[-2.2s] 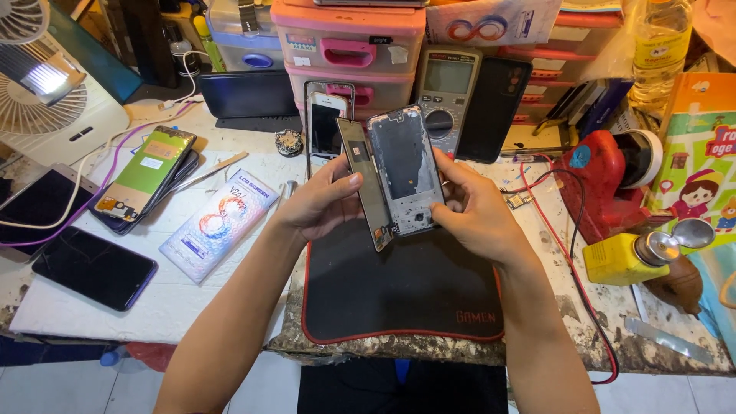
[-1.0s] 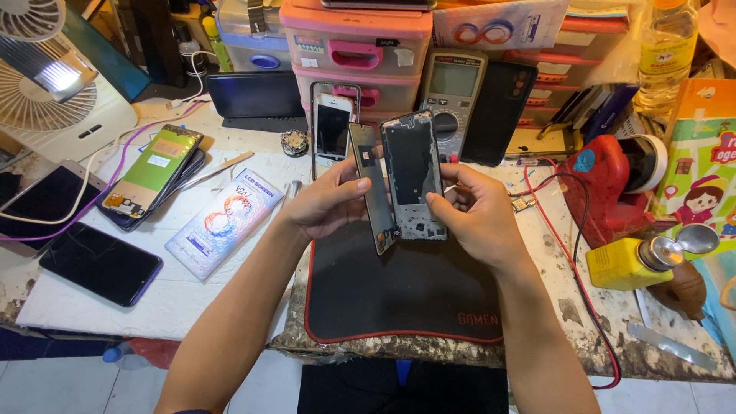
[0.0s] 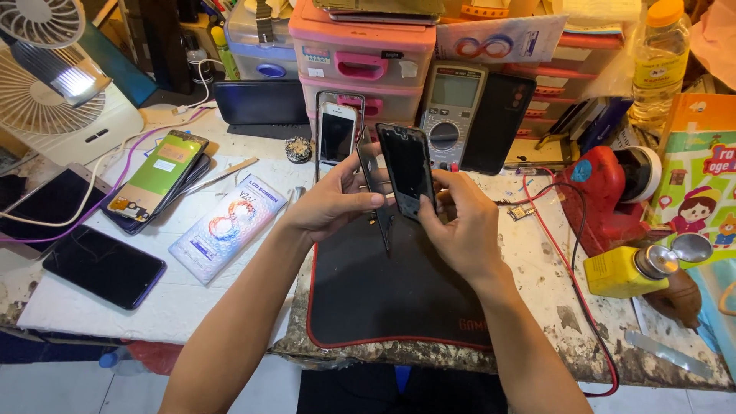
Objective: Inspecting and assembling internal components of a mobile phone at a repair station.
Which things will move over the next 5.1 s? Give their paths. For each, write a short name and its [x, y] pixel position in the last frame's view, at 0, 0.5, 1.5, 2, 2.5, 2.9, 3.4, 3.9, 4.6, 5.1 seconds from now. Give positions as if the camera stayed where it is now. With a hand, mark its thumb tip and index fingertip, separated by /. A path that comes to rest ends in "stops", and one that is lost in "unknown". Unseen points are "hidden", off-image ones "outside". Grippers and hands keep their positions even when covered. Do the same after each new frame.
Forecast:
phone display panel with flex cable: [374, 190] [367, 189] [278, 185] [236, 221] [232, 221] [228, 219] [237, 207] stops
grey phone mid-frame: [406, 173] [453, 153] [411, 219] [394, 283] [407, 281] [404, 278] [402, 278] [403, 278] [402, 276] [404, 269]
left hand: [379, 203]/[385, 149] [372, 188]/[382, 143] [317, 205]/[289, 145] [252, 243]/[236, 196] [250, 248]/[229, 196] [258, 234]/[228, 179] [296, 147]/[298, 150] [323, 185]/[328, 193] [282, 113]/[289, 107] [299, 27]/outside
right hand: [420, 196]/[428, 175] [457, 175]/[465, 151] [423, 219]/[416, 206] [404, 268]/[389, 267] [415, 275]/[405, 267] [415, 305]/[409, 252] [412, 300]/[403, 253] [393, 252]/[407, 256] [393, 241]/[402, 252] [398, 233]/[406, 245]

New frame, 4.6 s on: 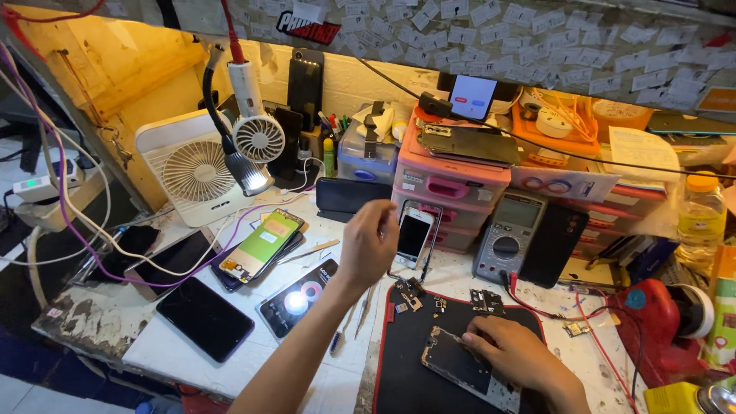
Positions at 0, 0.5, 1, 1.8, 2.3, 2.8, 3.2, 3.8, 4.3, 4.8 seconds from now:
left hand: [394, 216]/[399, 212] [399, 148]/[404, 118] [385, 108]/[389, 94] [393, 133]/[394, 87] [379, 137]/[385, 94] [462, 162]/[469, 124] [465, 158]/[469, 124] [476, 157]/[480, 110] [464, 157]/[468, 107] [473, 141]/[467, 137]
right hand: [465, 334]/[469, 346] [467, 327]/[471, 340] [472, 323]/[476, 337] [468, 320]/[473, 335] [468, 324]/[478, 334] [472, 325]/[482, 340] [472, 327]/[481, 340] [513, 317]/[522, 334] [512, 335]/[529, 352] [494, 332]/[515, 361]

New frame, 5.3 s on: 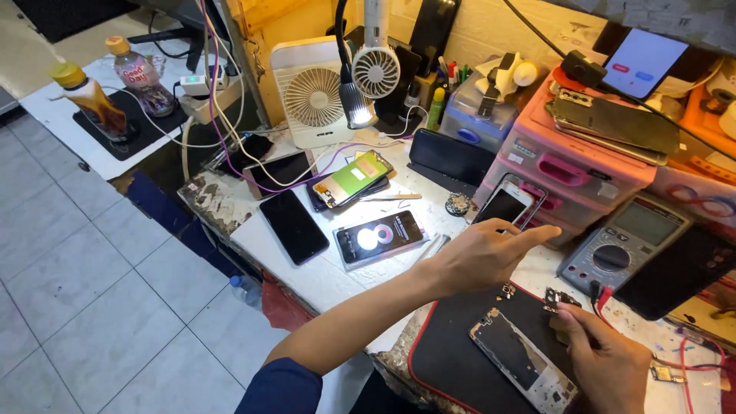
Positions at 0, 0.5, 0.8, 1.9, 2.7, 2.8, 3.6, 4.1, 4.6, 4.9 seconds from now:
dark phone back cover: [615, 124] [615, 124] [615, 124] [615, 124] [614, 155] [619, 158] [519, 259] [641, 300] [624, 315] [623, 316]
white phone with number 8 on screen: hidden hidden hidden hidden [614, 123] [614, 123] [614, 123] [614, 123] [624, 126] [628, 129]
left hand: [523, 248]/[554, 232] [484, 222]/[489, 227] [475, 208]/[484, 204] [473, 214]/[486, 212] [471, 212]/[483, 209] [472, 213]/[482, 209] [473, 198]/[501, 230] [576, 156]/[589, 142] [615, 152]/[629, 105] [612, 149]/[622, 103]
right hand: [564, 315]/[565, 305] [588, 307]/[572, 307] [574, 300]/[564, 313] [595, 167]/[606, 156] [622, 164]/[616, 148] [630, 164]/[620, 148] [543, 260]/[521, 254] [651, 318]/[651, 296] [634, 330]/[642, 310] [636, 333]/[645, 312]

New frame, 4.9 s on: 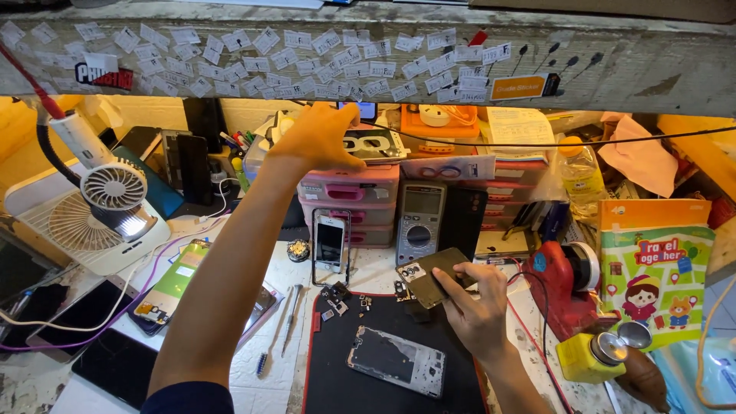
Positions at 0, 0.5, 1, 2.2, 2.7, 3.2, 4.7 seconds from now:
dark phone back cover: [437, 277] [437, 281] [432, 280] [420, 283] [420, 285] [414, 282] [411, 285]
white phone with number 8 on screen: [366, 145] [339, 205] [297, 248] [290, 267] [291, 265] [285, 263] [298, 266]
left hand: [361, 164]/[352, 129] [340, 243]/[324, 193] [302, 243]/[325, 245] [251, 232]/[285, 218] [251, 232]/[287, 215] [244, 234]/[286, 214] [260, 235]/[300, 217]
right hand: [450, 285]/[440, 270] [449, 288]/[440, 274] [447, 288]/[434, 274] [431, 292]/[424, 276] [432, 290]/[424, 277] [428, 287]/[419, 274] [427, 295]/[415, 280]

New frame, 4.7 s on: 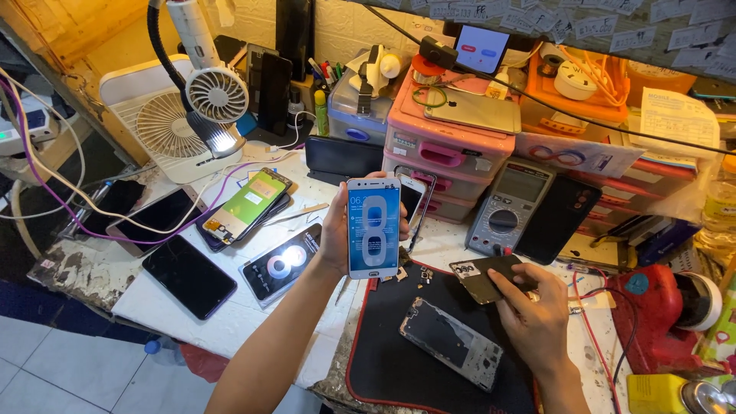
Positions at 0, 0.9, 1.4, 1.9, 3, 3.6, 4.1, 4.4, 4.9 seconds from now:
dark phone back cover: [489, 278] [490, 278] [490, 278] [492, 278] [532, 286] [529, 289] [536, 288] [549, 282] [566, 319]
white phone with number 8 on screen: [374, 228] [373, 228] [371, 226] [373, 229] [373, 226] [334, 204] [327, 208] [344, 215] [357, 227]
left hand: [344, 187]/[386, 176] [342, 184]/[385, 178] [337, 185]/[378, 173] [342, 187]/[384, 176] [346, 195]/[393, 190] [304, 177]/[315, 186] [316, 175]/[345, 178] [318, 186]/[373, 175] [332, 197]/[390, 184]
right hand: [499, 291]/[493, 273] [502, 291]/[494, 272] [502, 294]/[494, 273] [503, 289]/[495, 273] [536, 292]/[526, 278] [538, 289]/[529, 277] [539, 288]/[533, 275] [548, 291]/[542, 272] [559, 332]/[549, 316]

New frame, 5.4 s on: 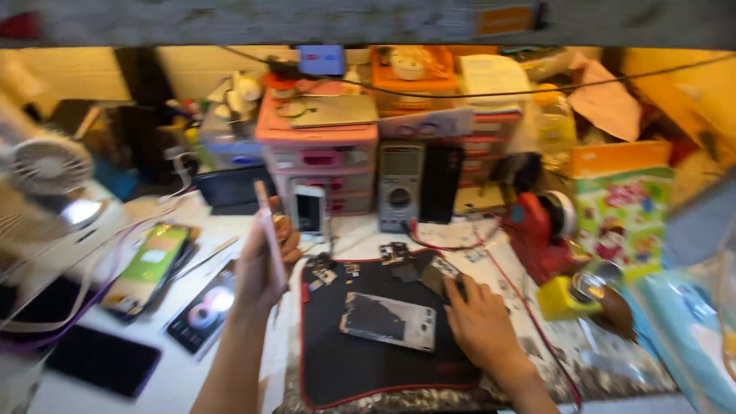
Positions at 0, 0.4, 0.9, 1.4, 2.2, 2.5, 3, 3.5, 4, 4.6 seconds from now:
dark phone back cover: [443, 277] [445, 277] [446, 279] [446, 278] [469, 293] stops
white phone with number 8 on screen: [270, 236] [236, 208] [227, 197] [235, 142] [446, 213] [461, 201] [487, 72] hidden hidden hidden
left hand: [266, 219]/[277, 201] [221, 209]/[215, 194] [218, 180]/[222, 182] [221, 125]/[216, 117] [440, 191]/[434, 184] [450, 182]/[450, 178] [413, 202]/[417, 195] [378, 226]/[385, 220] [370, 225]/[379, 218] [367, 223]/[376, 216]
right hand: [448, 310]/[447, 279] [448, 301]/[452, 277] [456, 291]/[453, 277] [459, 290]/[452, 281] [491, 232]/[459, 214] [476, 225]/[472, 198] [509, 58]/[508, 62] [507, 20]/[506, 21] [496, 103]/[496, 97] [515, 28]/[513, 18]

